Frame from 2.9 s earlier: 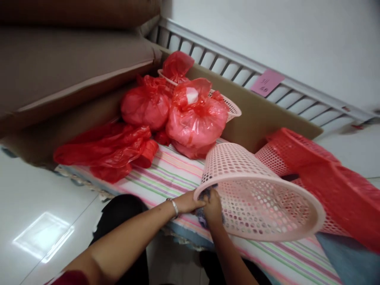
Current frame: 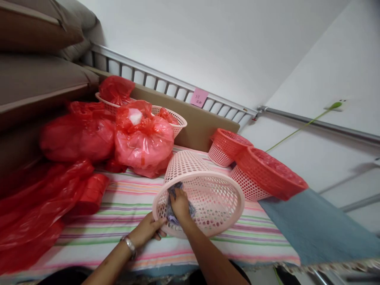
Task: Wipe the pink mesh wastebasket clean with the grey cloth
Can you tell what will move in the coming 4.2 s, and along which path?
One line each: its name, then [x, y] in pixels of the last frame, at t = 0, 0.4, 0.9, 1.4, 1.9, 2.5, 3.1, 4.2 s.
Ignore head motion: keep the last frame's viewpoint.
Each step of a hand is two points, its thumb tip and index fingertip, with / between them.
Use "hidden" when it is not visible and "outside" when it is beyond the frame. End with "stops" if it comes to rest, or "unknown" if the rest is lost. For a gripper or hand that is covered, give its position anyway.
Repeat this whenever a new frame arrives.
pink mesh wastebasket: [197, 195] [194, 198] [194, 196] [195, 199] [193, 201] [193, 198] stops
grey cloth: [177, 206] [171, 234] [176, 204] [176, 205] [168, 231] [174, 208] [174, 215] [177, 202]
left hand: [168, 216]/[169, 221] [168, 216]/[167, 213] [166, 218]/[168, 224] [167, 221]/[168, 223] [166, 220]/[168, 207] [165, 217]/[167, 224] [165, 219]/[166, 213] [165, 219]/[167, 224]
right hand: [173, 194]/[173, 190] [170, 227]/[167, 215] [173, 186]/[171, 182] [172, 188]/[171, 184] [168, 229]/[165, 214] [171, 189]/[170, 185] [171, 203]/[170, 195] [172, 184]/[169, 183]

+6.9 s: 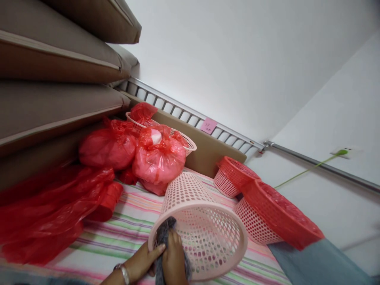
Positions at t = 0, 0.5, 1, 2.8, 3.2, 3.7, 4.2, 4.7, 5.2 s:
grey cloth: [167, 245] [172, 239] [176, 233] [168, 250] [166, 252] [177, 225] [174, 243] [173, 255] [179, 229]
left hand: [167, 242]/[168, 240] [167, 244]/[166, 251] [165, 243]/[163, 244] [167, 245]/[167, 237] [166, 243]/[167, 238] [165, 243]/[165, 247] [166, 243]/[169, 232] [172, 242]/[176, 238] [171, 243]/[175, 240]

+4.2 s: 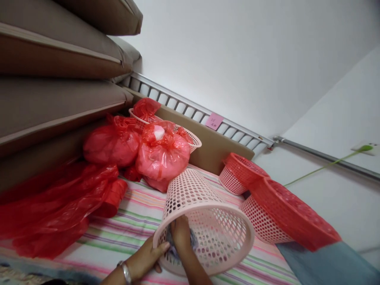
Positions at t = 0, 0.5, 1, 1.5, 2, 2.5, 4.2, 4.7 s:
pink mesh wastebasket: [199, 222] [207, 225] [206, 221] [204, 221] [209, 230] [217, 237] [213, 224] [213, 224]
grey cloth: [179, 240] [178, 251] [183, 226] [181, 242] [178, 267] [187, 248] [190, 219] [187, 223]
left hand: [171, 241]/[174, 230] [177, 240]/[181, 235] [176, 241]/[180, 237] [175, 237]/[178, 230] [175, 250]/[176, 248] [179, 264]/[176, 245] unknown
right hand: [176, 223]/[174, 214] [176, 262]/[174, 243] [176, 202]/[177, 198] unknown

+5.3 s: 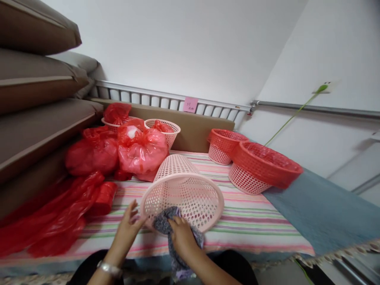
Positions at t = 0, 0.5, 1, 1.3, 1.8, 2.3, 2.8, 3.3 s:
grey cloth: [177, 234] [175, 200] [172, 202] [165, 221] [171, 204] [170, 210] [169, 216] [169, 213]
left hand: [148, 212]/[139, 200] [156, 213]/[155, 204] [157, 213]/[154, 203] [156, 214]/[153, 204] [158, 214]/[156, 209] [157, 212]/[157, 209] [158, 214]/[156, 204] unknown
right hand: [174, 233]/[167, 220] [171, 192]/[168, 187] [168, 195]/[167, 191] [163, 226]/[160, 213] [169, 198]/[167, 192] unknown

